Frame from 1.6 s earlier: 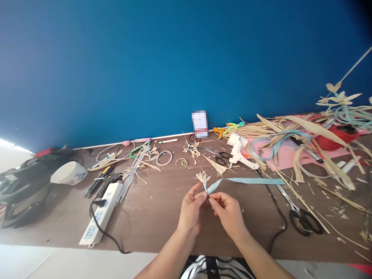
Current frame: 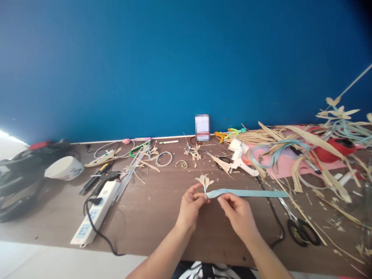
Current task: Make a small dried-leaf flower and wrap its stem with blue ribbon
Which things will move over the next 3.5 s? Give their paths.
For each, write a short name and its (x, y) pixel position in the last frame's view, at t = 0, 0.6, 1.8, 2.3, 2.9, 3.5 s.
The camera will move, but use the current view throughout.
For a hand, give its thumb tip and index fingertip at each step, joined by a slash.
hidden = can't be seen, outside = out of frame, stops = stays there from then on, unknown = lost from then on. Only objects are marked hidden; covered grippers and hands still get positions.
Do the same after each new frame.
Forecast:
light blue ribbon strip: (247, 193) (245, 201) (242, 206) stops
left hand: (209, 195)/(204, 185) (208, 195)/(206, 191) (208, 198)/(211, 191) (209, 197)/(212, 190) (209, 197)/(213, 189) (207, 193)/(206, 188)
right hand: (219, 198)/(219, 206) (214, 188)/(213, 188) (210, 192)/(212, 190) (209, 191)/(210, 191) (209, 193)/(210, 191) (213, 191)/(214, 186)

